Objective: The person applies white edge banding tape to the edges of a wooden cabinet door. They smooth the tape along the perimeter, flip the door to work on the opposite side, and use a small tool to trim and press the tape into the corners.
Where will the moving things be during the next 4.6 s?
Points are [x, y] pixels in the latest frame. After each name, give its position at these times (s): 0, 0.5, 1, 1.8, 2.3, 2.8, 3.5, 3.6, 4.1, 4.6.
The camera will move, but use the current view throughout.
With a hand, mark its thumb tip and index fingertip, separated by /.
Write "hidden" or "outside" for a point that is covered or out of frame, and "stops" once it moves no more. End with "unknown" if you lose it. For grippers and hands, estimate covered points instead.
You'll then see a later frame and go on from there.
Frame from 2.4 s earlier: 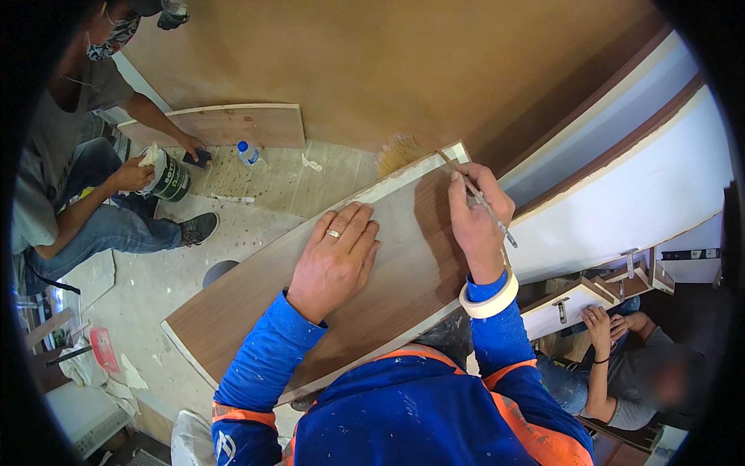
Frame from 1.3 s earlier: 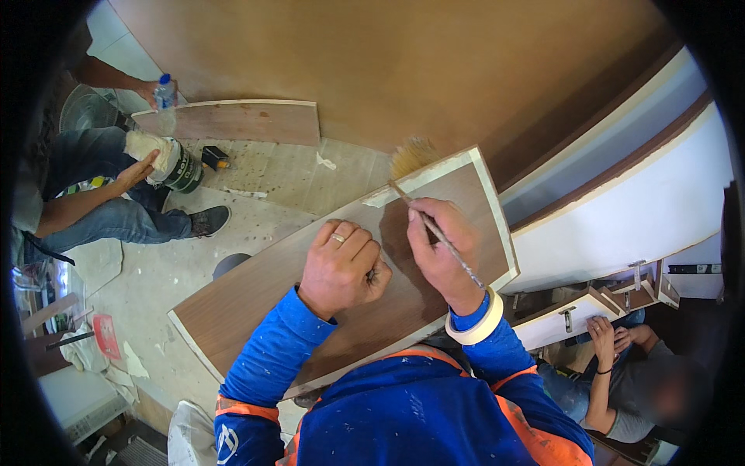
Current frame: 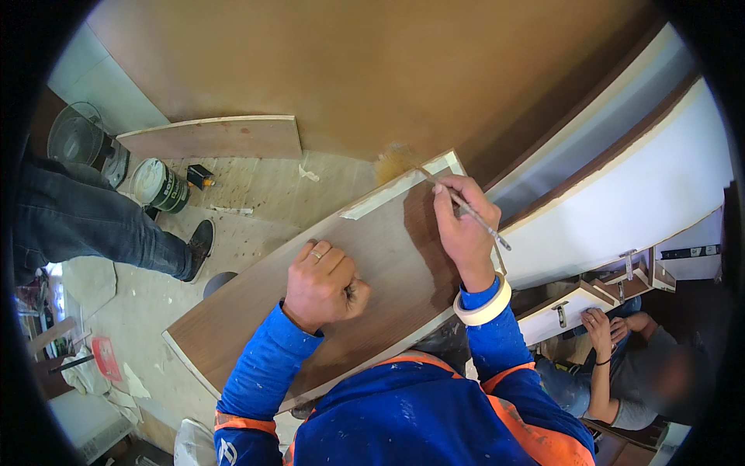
thin paintbrush: [464, 206] [480, 196] [517, 193] [623, 320] [630, 325] [627, 319] hidden hidden hidden [636, 350]
left hand: [349, 280]/[343, 281] [350, 276]/[344, 280] [348, 277]/[341, 281] [346, 273]/[337, 278] [340, 269]/[331, 276] [332, 267]/[327, 273] [324, 243]/[324, 242] [329, 200]/[338, 195] [416, 112]/[423, 141] [420, 118]/[433, 151]
right hand: [440, 189]/[443, 185] [462, 176]/[464, 172] [502, 173]/[504, 169] [643, 328]/[642, 316] [638, 333]/[630, 326] [639, 328]/[631, 323] [604, 316]/[606, 310] [565, 290]/[569, 281] [424, 248]/[420, 239] [427, 248]/[421, 241]

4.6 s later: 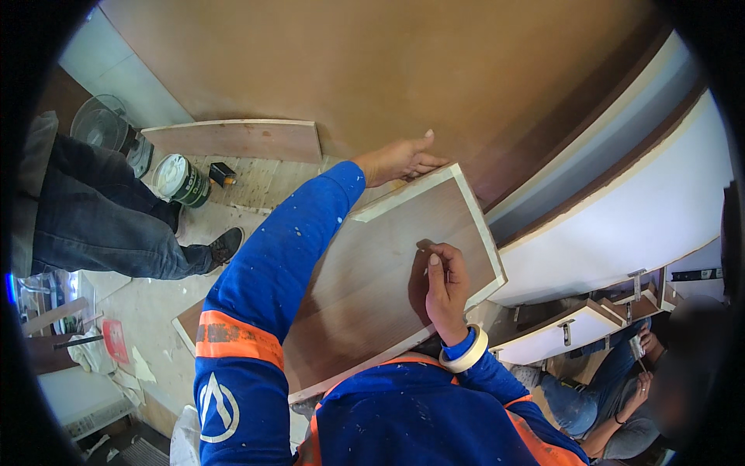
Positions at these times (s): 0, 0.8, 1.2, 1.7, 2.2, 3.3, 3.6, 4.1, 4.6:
left hand: [432, 130]/[445, 163] [412, 145]/[429, 174] [391, 153]/[412, 182] [358, 173]/[381, 197] [336, 183]/[362, 206] [286, 222]/[288, 207] [287, 227]/[287, 212] stops
right hand: [433, 258]/[428, 250] [433, 258]/[429, 250] [434, 258]/[430, 249] [434, 258]/[430, 248] [433, 256]/[431, 246] [372, 225]/[377, 220] [377, 214]/[386, 213] [369, 213]/[381, 211] [363, 216]/[371, 210]

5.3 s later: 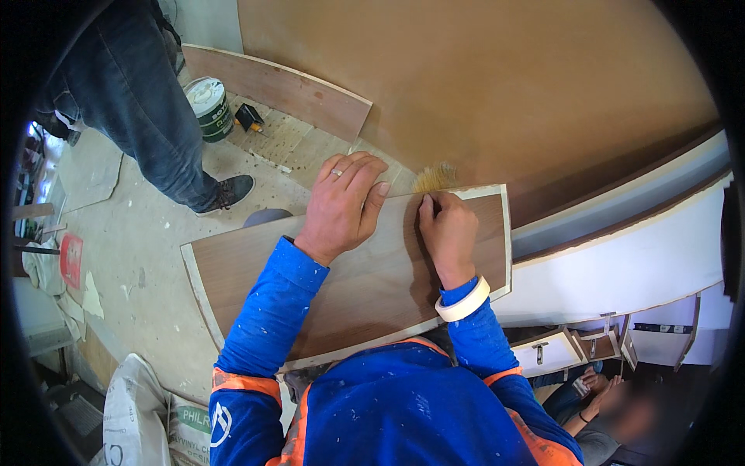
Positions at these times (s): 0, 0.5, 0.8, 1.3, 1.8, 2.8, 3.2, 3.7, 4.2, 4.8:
strip of white masking tape: [467, 193] [463, 194] [463, 193] [462, 193] [464, 192] [464, 196] [476, 194] [509, 196] [532, 209] [528, 226]
left hand: [383, 183]/[384, 165] [381, 186]/[381, 165] [380, 185]/[380, 163] [376, 184]/[375, 162] [378, 185]/[377, 164] [370, 182]/[370, 164] [366, 183]/[366, 162] [356, 181]/[359, 161] [350, 181]/[352, 162] [347, 181]/[351, 161]
right hand: [427, 199]/[433, 201] [436, 201]/[440, 198] [426, 198]/[433, 197] [426, 197]/[431, 197] [426, 197]/[432, 198] [480, 202]/[480, 202] [506, 205]/[507, 206] [538, 206]/[540, 206] [555, 235]/[555, 235] [539, 260]/[535, 261]

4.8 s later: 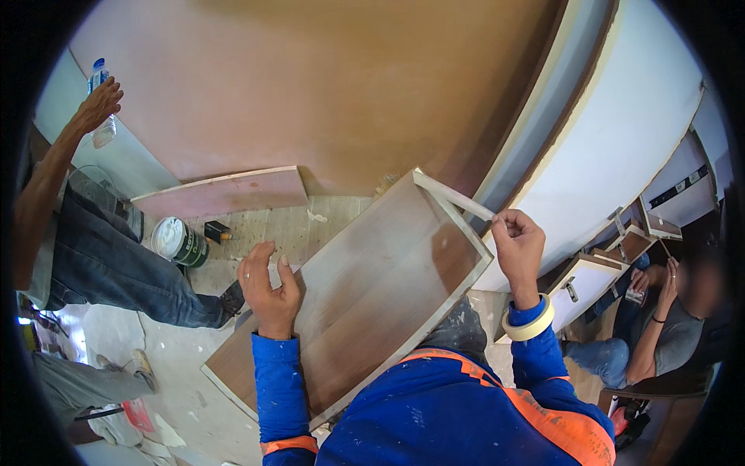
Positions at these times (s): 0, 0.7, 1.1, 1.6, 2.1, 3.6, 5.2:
strip of white masking tape: [455, 198] [423, 209] [399, 198] [394, 201] stops
left hand: [281, 260]/[272, 245] [281, 260]/[273, 245] [338, 254]/[335, 240] [361, 221]/[366, 224] [363, 231]/[366, 226] [364, 225]/[366, 218] [363, 237]/[366, 224]
right hand: [496, 218]/[494, 220] [433, 250]/[437, 245] [381, 248]/[386, 239] [374, 252]/[370, 239] [418, 208]/[416, 196] [431, 192]/[419, 174] [429, 194]/[417, 177]

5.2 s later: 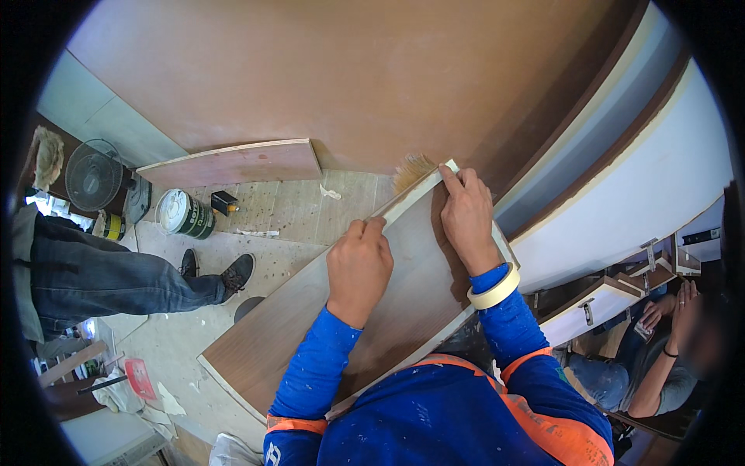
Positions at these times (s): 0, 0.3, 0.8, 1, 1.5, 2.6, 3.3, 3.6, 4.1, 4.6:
left hand: [376, 237]/[380, 222] [373, 234]/[378, 220] [373, 234]/[377, 220] [373, 233]/[377, 220] [374, 235]/[378, 221] [364, 229]/[366, 212] [365, 227]/[369, 215] [365, 227]/[369, 213] [380, 232]/[378, 225] [384, 230]/[382, 226]
right hand: [457, 191]/[445, 169] [454, 192]/[444, 168] [453, 192]/[443, 168] [453, 193]/[443, 169] [447, 202]/[432, 177] [661, 293]/[653, 302] [655, 319]/[654, 320] [655, 315]/[654, 315] [659, 312]/[654, 314] [607, 284]/[602, 295]

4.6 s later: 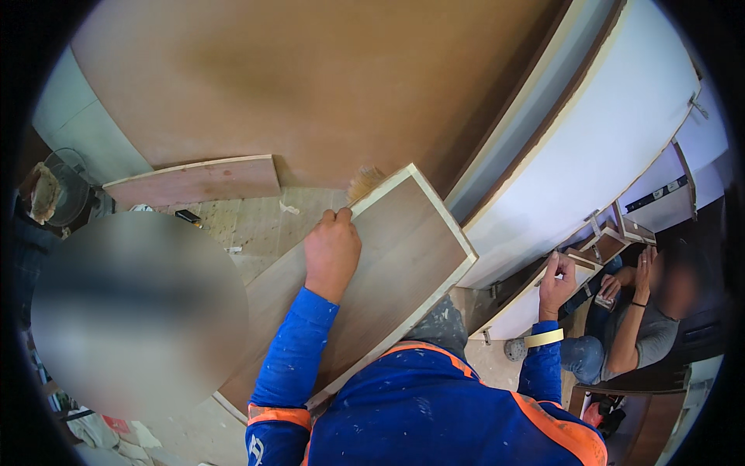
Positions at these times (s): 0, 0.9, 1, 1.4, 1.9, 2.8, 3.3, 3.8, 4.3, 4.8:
right hand: [557, 255]/[555, 265] [562, 251]/[558, 262] [560, 251]/[557, 261] [554, 252]/[552, 258] [558, 245]/[555, 259] [569, 258]/[568, 260] [594, 269]/[595, 270] [588, 266]/[590, 266] [581, 264]/[586, 258] [452, 227]/[455, 218]

